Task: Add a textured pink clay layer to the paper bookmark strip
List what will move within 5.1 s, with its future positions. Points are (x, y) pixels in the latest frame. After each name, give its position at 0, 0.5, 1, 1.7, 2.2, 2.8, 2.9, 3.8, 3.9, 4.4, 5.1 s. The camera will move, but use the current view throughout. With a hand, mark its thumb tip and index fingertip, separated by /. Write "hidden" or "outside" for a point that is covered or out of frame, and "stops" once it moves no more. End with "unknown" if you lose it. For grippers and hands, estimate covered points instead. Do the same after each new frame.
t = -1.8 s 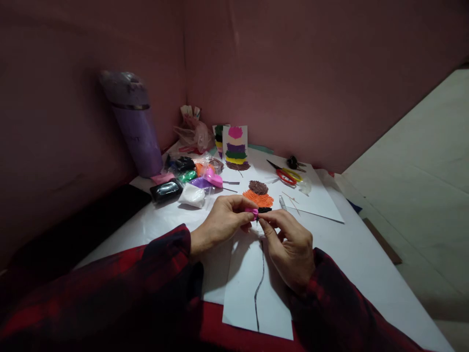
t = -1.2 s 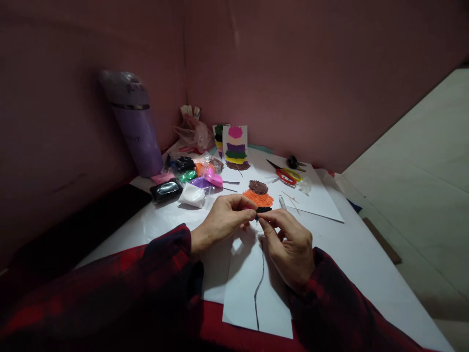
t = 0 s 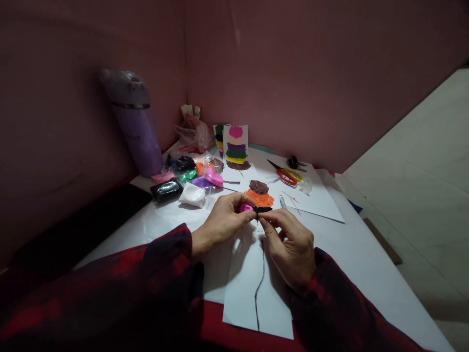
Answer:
small lump of pink clay: (245, 208) (250, 211) (251, 210) (252, 210) (253, 211) (254, 212) (254, 212) (253, 213) (252, 212) stops

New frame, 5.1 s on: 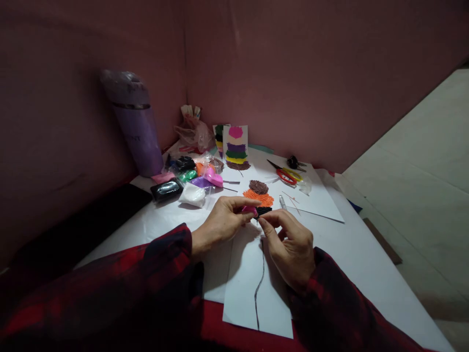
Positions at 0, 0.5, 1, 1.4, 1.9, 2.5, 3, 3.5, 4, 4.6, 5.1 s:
left hand: (258, 213)/(262, 205) (259, 214)/(259, 212) (262, 211)/(257, 213) (258, 213)/(257, 209) (255, 212)/(259, 203) (259, 210)/(257, 208) (259, 211)/(259, 210) (260, 207)/(257, 215) (257, 211)/(256, 207) stops

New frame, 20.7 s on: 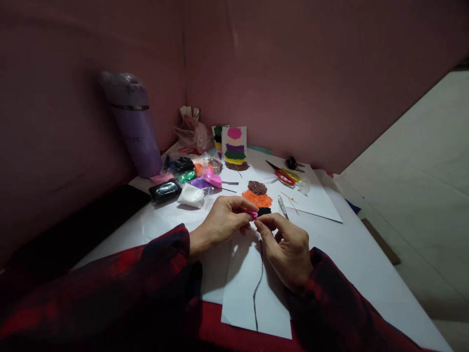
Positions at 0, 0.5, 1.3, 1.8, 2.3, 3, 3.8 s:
left hand: (256, 216)/(259, 213) (258, 213)/(256, 209) (255, 212)/(258, 203) (260, 215)/(258, 212) (260, 210)/(256, 215) (256, 212)/(256, 209) (255, 214)/(258, 205)

